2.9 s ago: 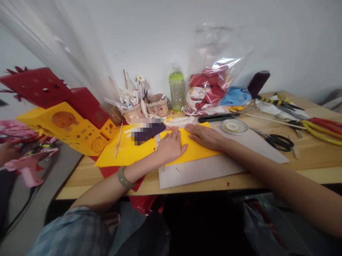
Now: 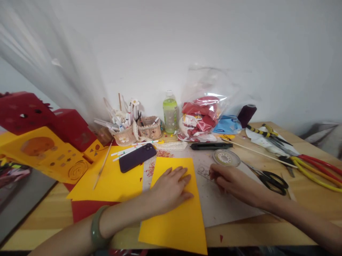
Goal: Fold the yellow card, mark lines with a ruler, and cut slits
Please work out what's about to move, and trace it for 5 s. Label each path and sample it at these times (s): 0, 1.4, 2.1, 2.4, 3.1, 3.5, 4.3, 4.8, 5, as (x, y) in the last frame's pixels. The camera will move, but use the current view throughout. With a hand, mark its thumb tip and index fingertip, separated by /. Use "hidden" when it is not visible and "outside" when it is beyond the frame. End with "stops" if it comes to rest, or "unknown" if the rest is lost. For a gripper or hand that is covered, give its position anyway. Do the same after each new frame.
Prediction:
folded yellow card: (174, 205) (171, 206) (177, 191) (181, 188) (180, 185) (179, 185) (179, 188) stops
clear plastic ruler: (224, 178) (229, 166) (225, 163) (222, 163) (227, 180) (238, 204) (252, 220) (225, 172) (241, 200)
large thin tape ring: (227, 158) (227, 158) (227, 158) (227, 158) (227, 158) (227, 158) (227, 158) (227, 158) (192, 172)
left hand: (191, 194)/(190, 178) (193, 207)/(188, 175) (184, 164)/(191, 157) (184, 161)/(190, 152) stops
right hand: (221, 178)/(214, 181) (204, 160)/(209, 160) (197, 161)/(193, 160) (196, 159)/(191, 160) (206, 184)/(197, 186) (222, 212)/(205, 209) (238, 235)/(216, 222) (200, 176)/(194, 174) (210, 197)/(200, 193)

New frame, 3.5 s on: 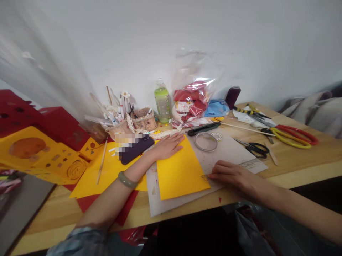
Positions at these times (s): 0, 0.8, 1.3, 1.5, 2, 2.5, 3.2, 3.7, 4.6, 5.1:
clear plastic ruler: (232, 169) (244, 177) (219, 147) (234, 166) (245, 180) (244, 157) (235, 169) (222, 158) (221, 139) (227, 150)
large thin tape ring: (206, 142) (206, 142) (206, 142) (190, 153) (190, 165) (207, 153) (225, 129) stops
left hand: (183, 147)/(185, 137) (183, 147)/(185, 137) (183, 146)/(186, 137) (183, 146)/(186, 137) (183, 147)/(186, 137) (183, 147)/(185, 138) (189, 170)/(184, 152) (195, 195)/(183, 160) unknown
right hand: (220, 178)/(205, 180) (234, 192)/(216, 186) (198, 154)/(192, 154) (209, 169)/(199, 169) (213, 182)/(204, 174) (213, 160)/(217, 161) (203, 159)/(207, 161) (194, 155)/(203, 158) (197, 139)/(202, 138) (202, 128)/(207, 130)

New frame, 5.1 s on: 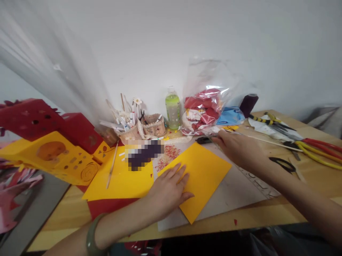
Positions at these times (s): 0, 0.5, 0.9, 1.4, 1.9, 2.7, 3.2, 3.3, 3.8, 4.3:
folded yellow card: (197, 178) (193, 180) (192, 181) (193, 180) (191, 185) (203, 173) (202, 172) (202, 171) (201, 170) (202, 177)
clear plastic ruler: (243, 165) (195, 185) (200, 171) (227, 164) (225, 145) (215, 156) (214, 189) (214, 191) (228, 184) (227, 151)
left hand: (192, 195)/(187, 172) (182, 202)/(168, 175) (182, 202)/(167, 176) (179, 202)/(166, 177) (177, 183)/(176, 181) (187, 153)/(191, 146) unknown
right hand: (215, 138)/(220, 140) (170, 170)/(173, 164) (177, 159)/(181, 157) (202, 147)/(205, 144) (201, 138)/(204, 138) (191, 156)/(190, 156) (182, 193)/(185, 196) (183, 198)/(184, 200) (202, 176)/(195, 175) (203, 148)/(205, 148)

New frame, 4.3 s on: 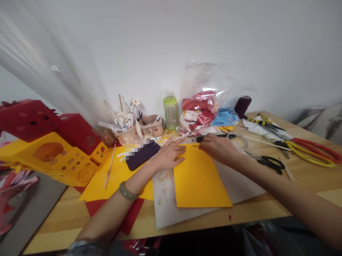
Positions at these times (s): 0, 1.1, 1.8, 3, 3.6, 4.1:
folded yellow card: (199, 176) (200, 182) (195, 173) (198, 177) (202, 178) (204, 191)
clear plastic ruler: (222, 151) (206, 153) (206, 189) (254, 170) (233, 135) hidden
left hand: (185, 158)/(189, 153) (186, 155)/(190, 153) (184, 155)/(190, 151) (185, 155)/(190, 151) (190, 158)/(192, 145) (182, 207)/(187, 186)
right hand: (200, 148)/(201, 148) (186, 154)/(181, 152) (188, 196)/(188, 201) (239, 173)/(227, 173) (207, 147)/(203, 137) (200, 160)/(196, 148)

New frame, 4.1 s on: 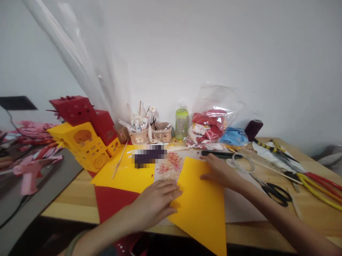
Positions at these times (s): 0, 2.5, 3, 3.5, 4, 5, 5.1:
folded yellow card: (200, 201) (220, 204) (199, 196) (194, 191) (197, 172) (190, 173) (193, 177)
left hand: (178, 209)/(185, 192) (165, 200)/(170, 190) (168, 209)/(170, 188) (158, 195)/(160, 186) unknown

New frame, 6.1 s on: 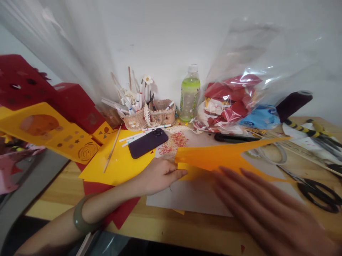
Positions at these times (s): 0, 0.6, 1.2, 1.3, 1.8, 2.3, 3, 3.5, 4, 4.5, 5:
folded yellow card: (222, 160) (220, 156) (217, 147) (216, 147) (217, 150) (216, 151) (217, 151) (222, 164) (216, 166) (214, 166) (214, 164)
left hand: (187, 171)/(167, 182) (176, 154)/(173, 153) (176, 154)/(178, 157) (176, 154)/(178, 156) (172, 158)/(173, 159) (177, 172)/(179, 167) (184, 172)/(185, 169) (195, 175)/(200, 172) (190, 176)/(204, 172) (188, 173)/(202, 171) (188, 174)/(205, 173)

